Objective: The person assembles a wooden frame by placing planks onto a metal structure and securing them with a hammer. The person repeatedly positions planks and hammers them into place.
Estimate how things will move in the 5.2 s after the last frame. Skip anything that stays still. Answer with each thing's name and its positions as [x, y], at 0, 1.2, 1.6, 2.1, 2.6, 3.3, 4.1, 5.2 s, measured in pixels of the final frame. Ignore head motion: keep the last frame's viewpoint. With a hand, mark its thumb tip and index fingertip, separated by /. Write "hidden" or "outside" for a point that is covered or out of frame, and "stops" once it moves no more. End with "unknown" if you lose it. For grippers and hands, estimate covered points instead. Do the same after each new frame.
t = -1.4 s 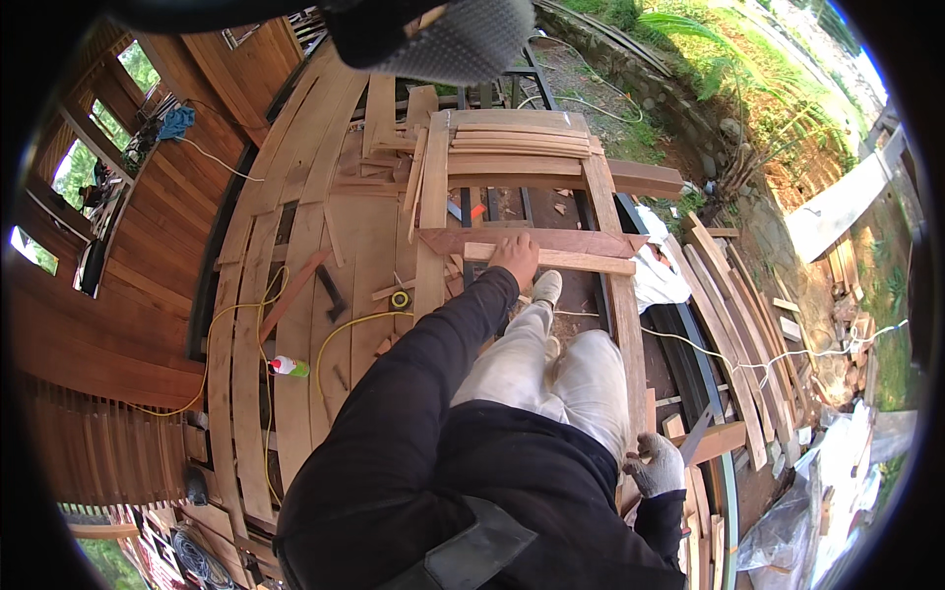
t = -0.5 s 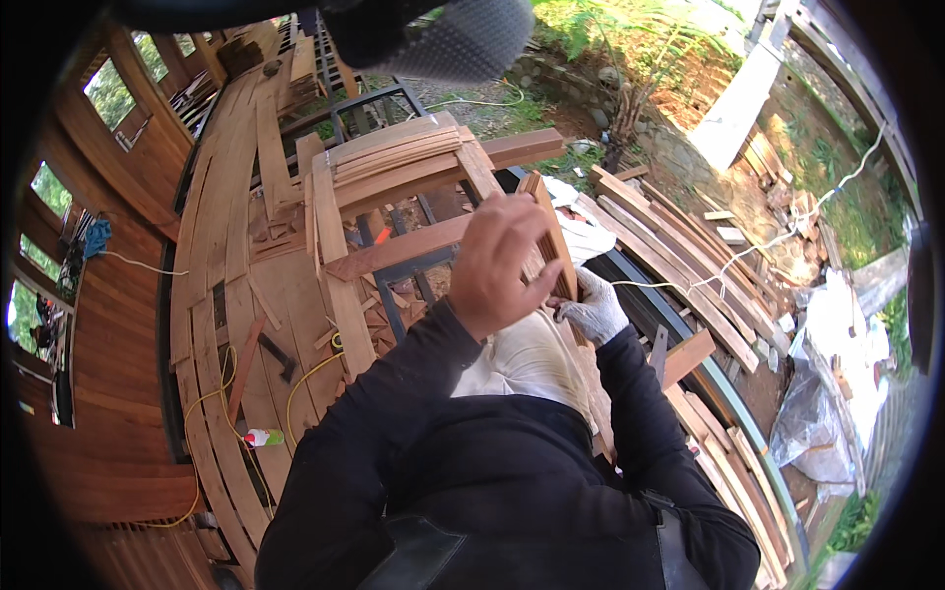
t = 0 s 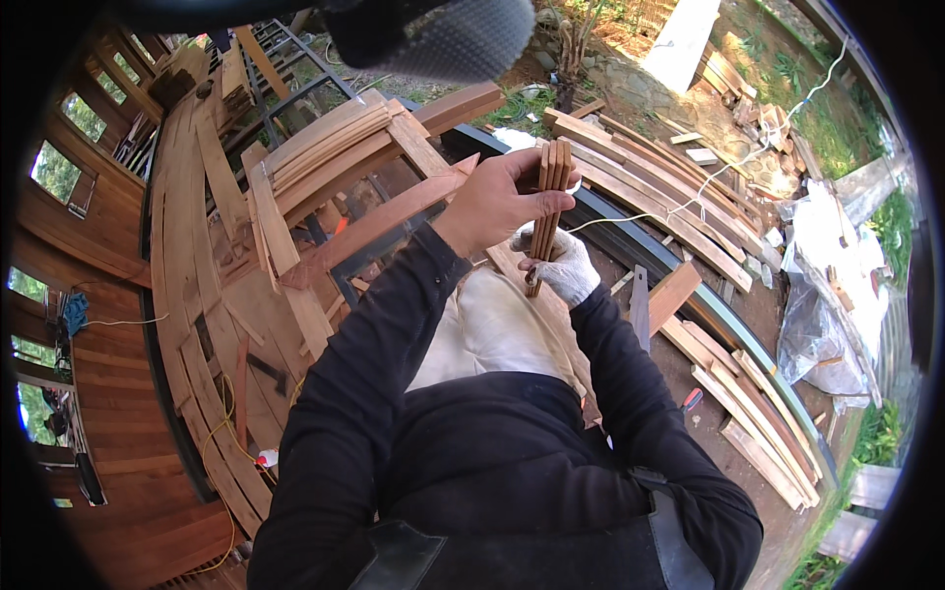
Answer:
short wooden slat: [551, 209] [563, 218] [448, 278] [426, 236] [450, 290] [397, 193] [341, 183] [346, 180]
short wooden slat: [545, 209] [557, 218] [435, 289] [318, 353] [309, 292] [316, 298] [311, 321] [311, 321]
stacked wooden slats: [540, 209] [552, 218] [424, 296] [309, 359] [307, 295] [314, 301] [310, 321] [310, 321]
left hand: [570, 202]/[571, 169] [584, 233]/[592, 188] [467, 304]/[479, 291] [279, 339]/[289, 333] [326, 299]/[314, 302] [335, 316]/[315, 310] [286, 235]/[267, 218] [289, 234]/[277, 213]
right hand: [523, 267]/[520, 240] [526, 280]/[531, 255] [478, 332]/[490, 325] [468, 289]/[464, 268] [485, 324]/[489, 292] [420, 200]/[404, 178] [344, 190]/[334, 181] [344, 195]/[335, 188]

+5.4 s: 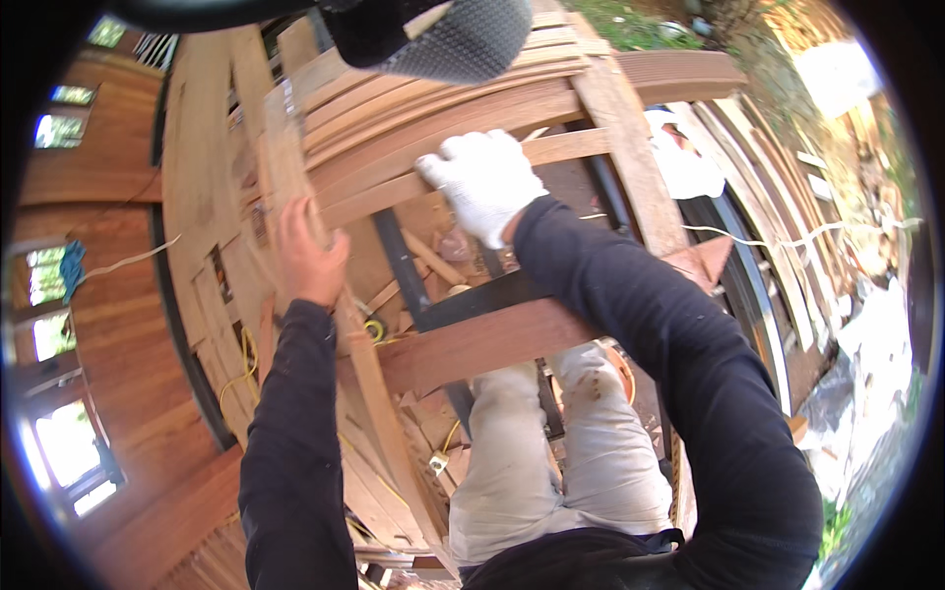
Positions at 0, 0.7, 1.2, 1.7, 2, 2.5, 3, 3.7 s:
short wooden slat: [462, 170] [460, 154] stops
short wooden slat: [390, 442] [390, 442] [390, 442] [390, 442] [405, 453] [412, 404] [464, 490] [342, 246]
stacked wooden slats: [390, 447] [390, 447] [390, 447] [390, 447] [402, 458] [411, 409] [465, 497] [334, 255]
left hand: [339, 231]/[309, 194] [336, 229]/[317, 194] [336, 228]/[317, 200] [318, 313]/[307, 293] [436, 477]/[391, 460] [428, 420]/[400, 415] [474, 482]/[479, 468] [437, 395]/[393, 370]
right hand: [453, 187]/[439, 172] [446, 171]/[429, 155] [520, 127]/[523, 94] [639, 426]/[629, 399] [607, 462]/[603, 444] [607, 451]/[604, 432] [578, 483]/[564, 456] [415, 318]/[418, 304]

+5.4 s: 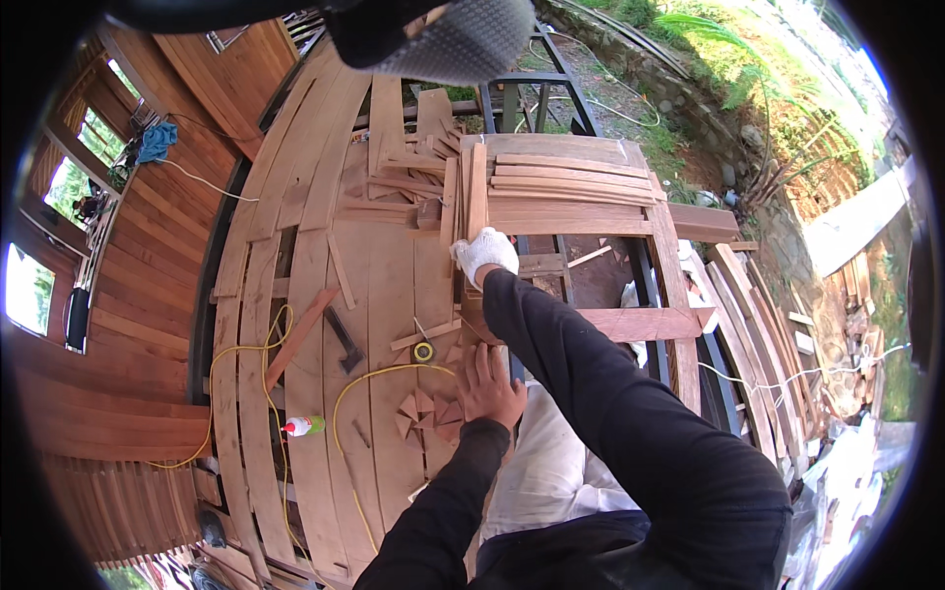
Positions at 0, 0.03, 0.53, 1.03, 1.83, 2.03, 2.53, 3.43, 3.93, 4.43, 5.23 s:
short wooden slat: [478, 206] [478, 207] [494, 198] [667, 315] [665, 311] [670, 315] [704, 295] [680, 299] [673, 302] [681, 296] [672, 294]
left hand: [516, 381]/[494, 348] [515, 380]/[494, 347] [516, 375]/[495, 341] [517, 358]/[505, 325] [585, 225]/[591, 205] [586, 223]/[591, 204] [586, 225]/[591, 206] [582, 227]/[586, 210] [606, 238]/[613, 215] [612, 218]/[615, 204] [622, 220]/[620, 206]
right hand: [459, 243]/[481, 246] [460, 241]/[482, 246] [473, 234]/[495, 234] [652, 377]/[659, 342] [663, 384]/[674, 347] [669, 381]/[683, 343] [693, 358]/[705, 321] [686, 355]/[694, 324] [680, 364]/[689, 331] [687, 359]/[698, 326] [693, 347]/[704, 310]

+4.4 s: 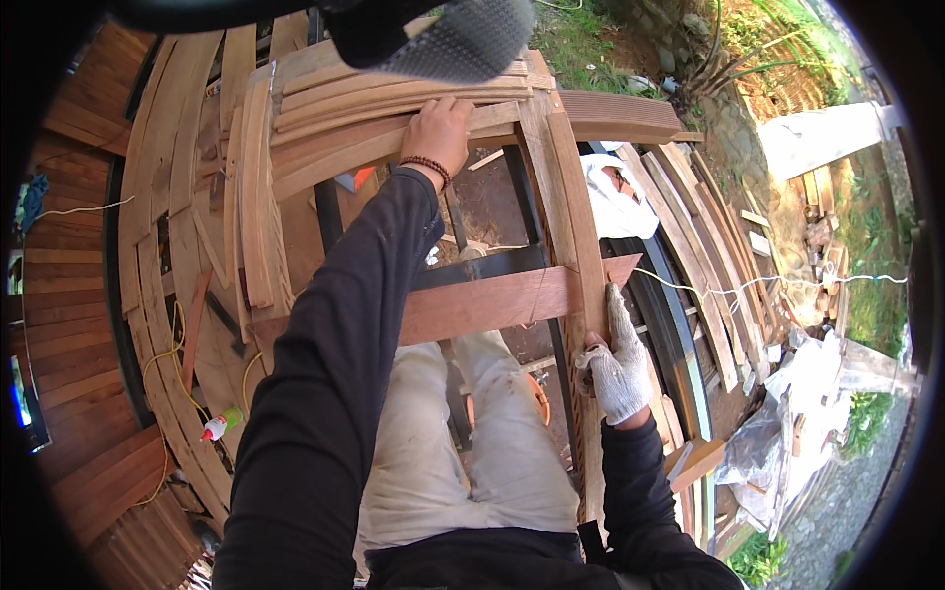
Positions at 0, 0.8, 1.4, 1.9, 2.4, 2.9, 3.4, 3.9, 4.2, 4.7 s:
short wooden slat: [396, 140] [398, 141] [401, 157] [404, 171] [403, 172] [408, 172] [399, 170] stops
short wooden slat: [585, 236] [571, 233] [613, 220] [621, 217] [738, 239] [648, 95] [590, 54] [573, 64] stops
left hand: [468, 131]/[470, 109] [482, 131]/[477, 110] [483, 155]/[482, 131] [490, 180]/[485, 154] [502, 182]/[483, 160] [484, 174]/[479, 163] [482, 162]/[478, 158] [508, 166]/[498, 118] [483, 154]/[497, 108] [479, 145]/[499, 106]
right hand: [592, 342]/[611, 287] [601, 323]/[620, 263] [595, 321]/[626, 269] [594, 326]/[627, 272] [639, 293]/[665, 264] [583, 126]/[580, 131] [553, 86]/[546, 97] [545, 79]/[540, 91] [544, 79]/[538, 88] [544, 76]/[541, 82]

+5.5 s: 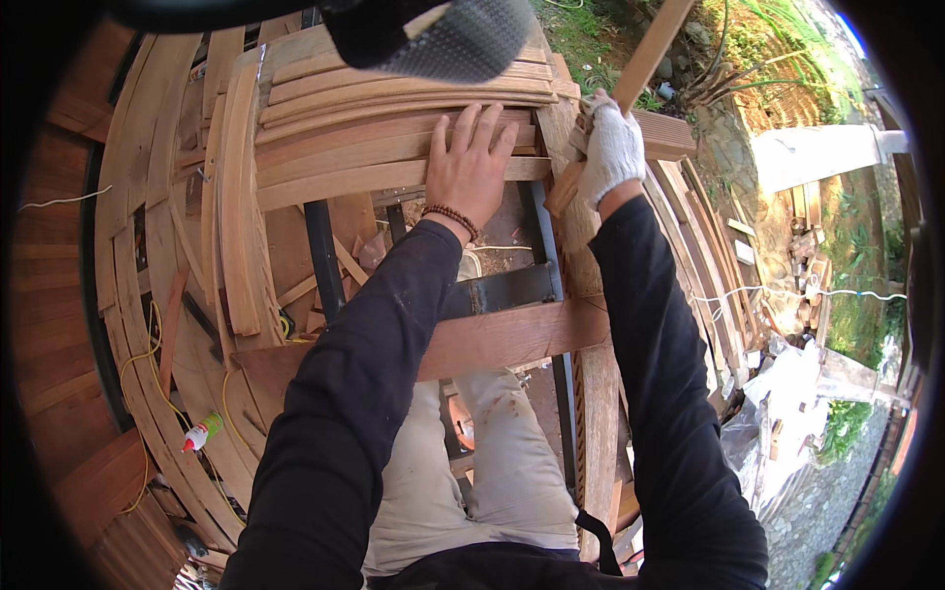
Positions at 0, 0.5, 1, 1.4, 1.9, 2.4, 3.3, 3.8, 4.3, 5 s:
short wooden slat: [403, 173] [402, 174] [398, 148] [399, 148] [396, 150] stops
short wooden slat: [629, 86] [640, 125] [636, 127] [631, 126] [607, 133] [607, 138] [603, 258] [588, 255] [621, 254] [688, 202]
left hand: [493, 162]/[513, 125] [522, 184]/[506, 159] [519, 142]/[500, 120] [516, 140]/[496, 119] [522, 144]/[499, 126] [527, 155]/[501, 134] [505, 159]/[494, 140] [492, 157]/[489, 141] [509, 157]/[491, 136] [511, 156]/[486, 137]
right hand: [595, 91]/[589, 97] [599, 132]/[592, 139] [595, 134]/[588, 139] [599, 136]/[593, 139] [599, 141]/[596, 133] [601, 138]/[598, 130] [608, 325]/[625, 270] [614, 332]/[648, 262] [615, 320]/[638, 260] [648, 308]/[687, 242]

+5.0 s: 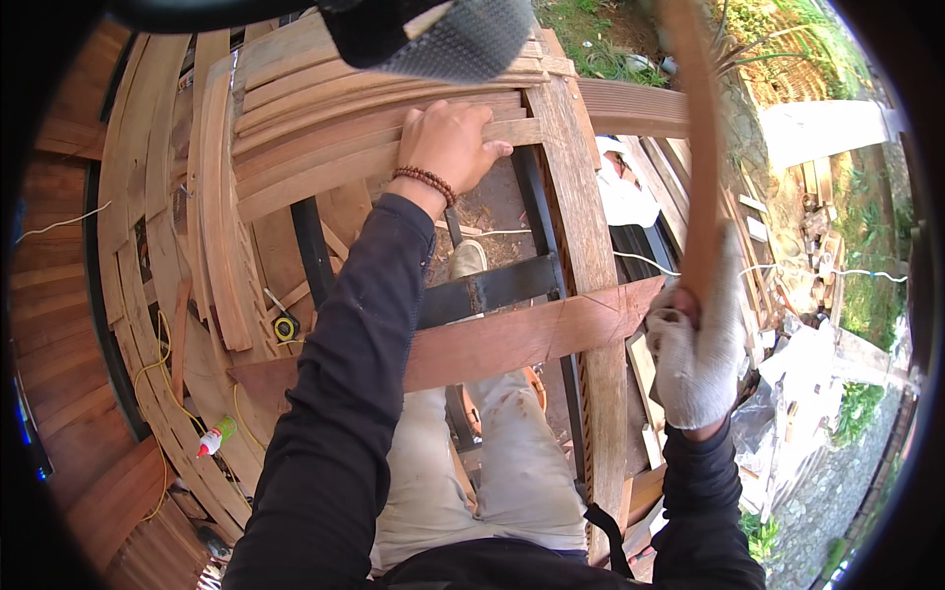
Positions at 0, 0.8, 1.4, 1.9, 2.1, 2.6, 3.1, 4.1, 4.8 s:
short wooden slat: [703, 192] [690, 266] [709, 271] [703, 260] [703, 258] [703, 260] [702, 262] stops
left hand: [508, 146]/[480, 126] [492, 154]/[476, 124] [511, 95]/[496, 56] [505, 94]/[502, 58] [503, 96]/[502, 59] [503, 96]/[503, 61] [504, 97]/[503, 63] [521, 123]/[513, 97] [513, 152]/[488, 118]
right hand: [659, 309]/[702, 236] [597, 344]/[618, 276] [646, 313]/[658, 294] [637, 311]/[650, 292] [637, 309]/[649, 291] [635, 309]/[651, 290] [636, 311]/[652, 292] [632, 309]/[661, 284] [626, 319]/[655, 288]

